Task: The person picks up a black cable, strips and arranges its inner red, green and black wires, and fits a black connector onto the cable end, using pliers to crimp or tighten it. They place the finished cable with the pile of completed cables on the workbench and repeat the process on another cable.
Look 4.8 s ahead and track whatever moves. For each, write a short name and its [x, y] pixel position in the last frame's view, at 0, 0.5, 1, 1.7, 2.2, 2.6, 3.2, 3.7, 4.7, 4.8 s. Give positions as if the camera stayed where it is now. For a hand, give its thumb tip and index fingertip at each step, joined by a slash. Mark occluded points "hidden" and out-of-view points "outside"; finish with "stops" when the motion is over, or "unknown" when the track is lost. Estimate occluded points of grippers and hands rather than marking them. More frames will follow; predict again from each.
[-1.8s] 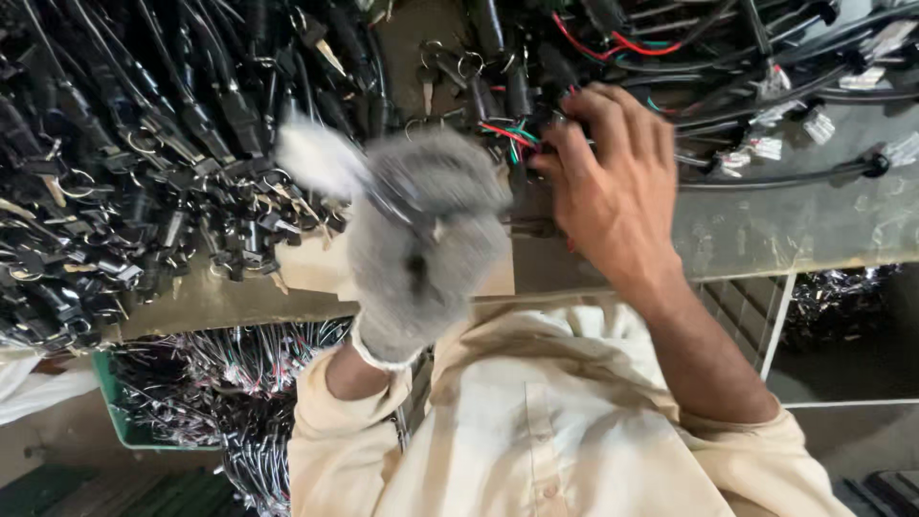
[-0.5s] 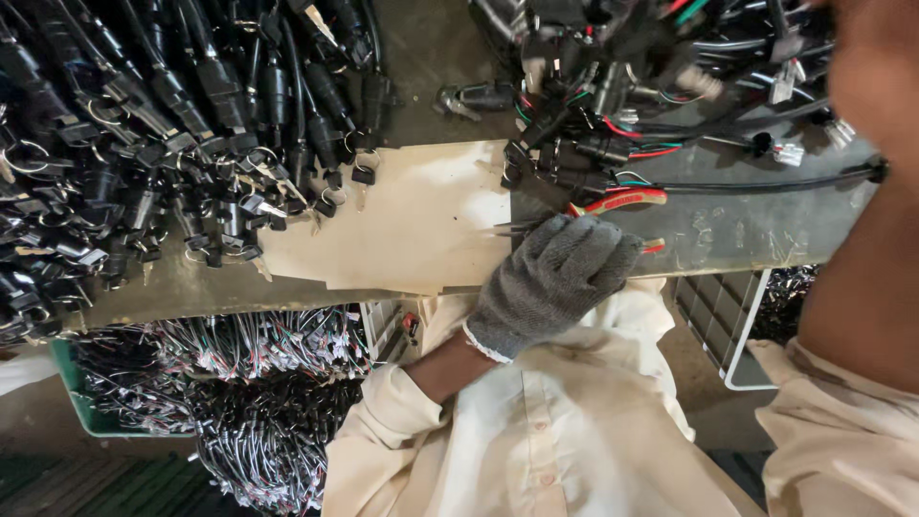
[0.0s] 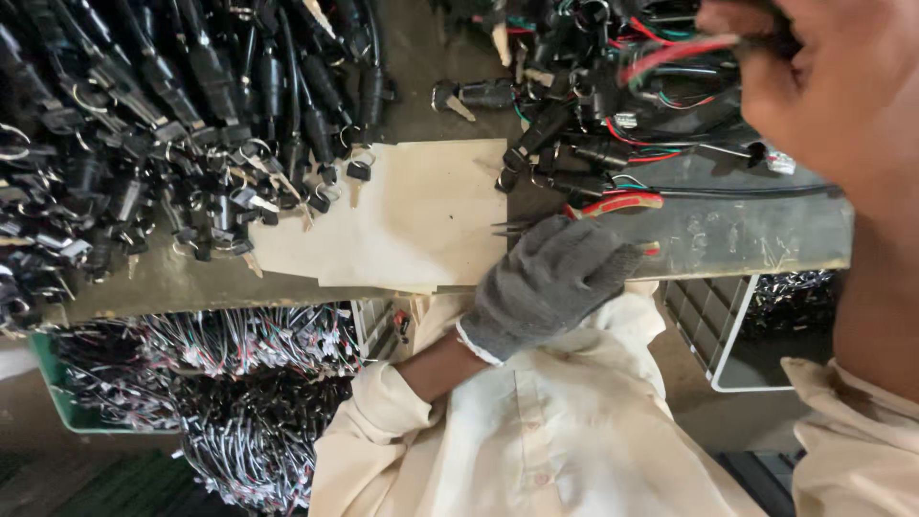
bundle of black ignition switch cables: [704, 50] [669, 20] [651, 89] [678, 23] [654, 52] [635, 75] [661, 40] [660, 70] [732, 57] [710, 93]
left hand: [611, 290]/[634, 250] [616, 110]/[611, 66] [564, 102]/[568, 41] [476, 228]/[473, 201] [483, 231]/[490, 196] [480, 226]/[490, 194] [487, 221]/[490, 192] stops
right hand: [722, 73]/[737, 49] [719, 71]/[740, 40] [668, 134]/[713, 100] [741, 63]/[769, 20] unknown

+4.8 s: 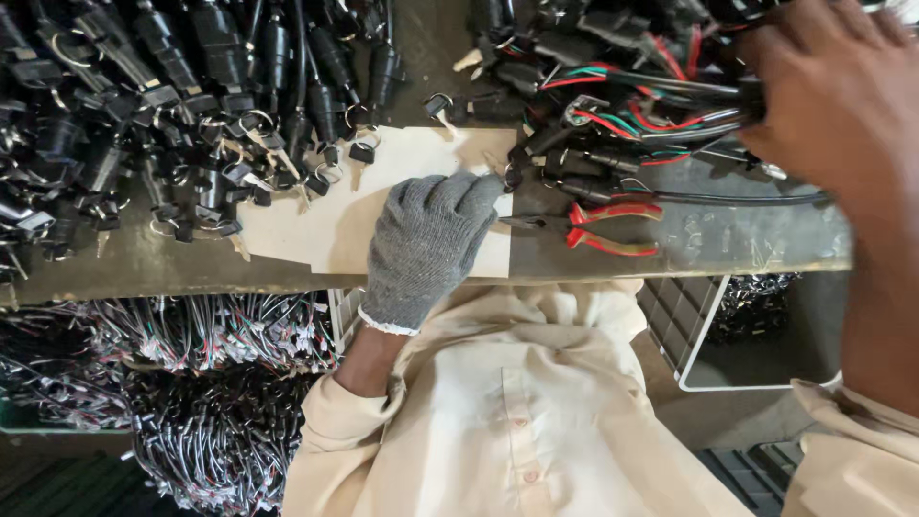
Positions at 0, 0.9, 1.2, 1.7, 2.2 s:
bundle of black ignition switch cables: [704, 101] [672, 157] [656, 186] [708, 50] [659, 131]
left hand: [491, 213]/[496, 183] [484, 216]/[487, 185] [485, 217]/[487, 185] [580, 288]/[609, 220] [573, 268]/[599, 242]
right hand: [750, 132]/[751, 72] [697, 205]/[739, 156] [680, 236]/[714, 190] [736, 145]/[760, 92] [720, 165]/[723, 99]

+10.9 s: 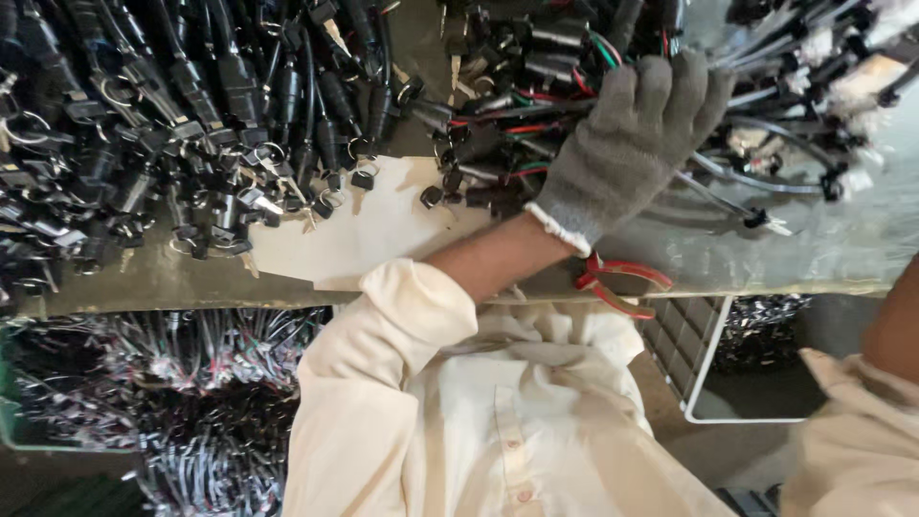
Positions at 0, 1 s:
bundle of black ignition switch cables: [661, 108] [677, 99]
left hand: [674, 117]/[711, 60] [598, 310]/[612, 291]
right hand: [759, 32]/[773, 5] [647, 410]/[591, 395]

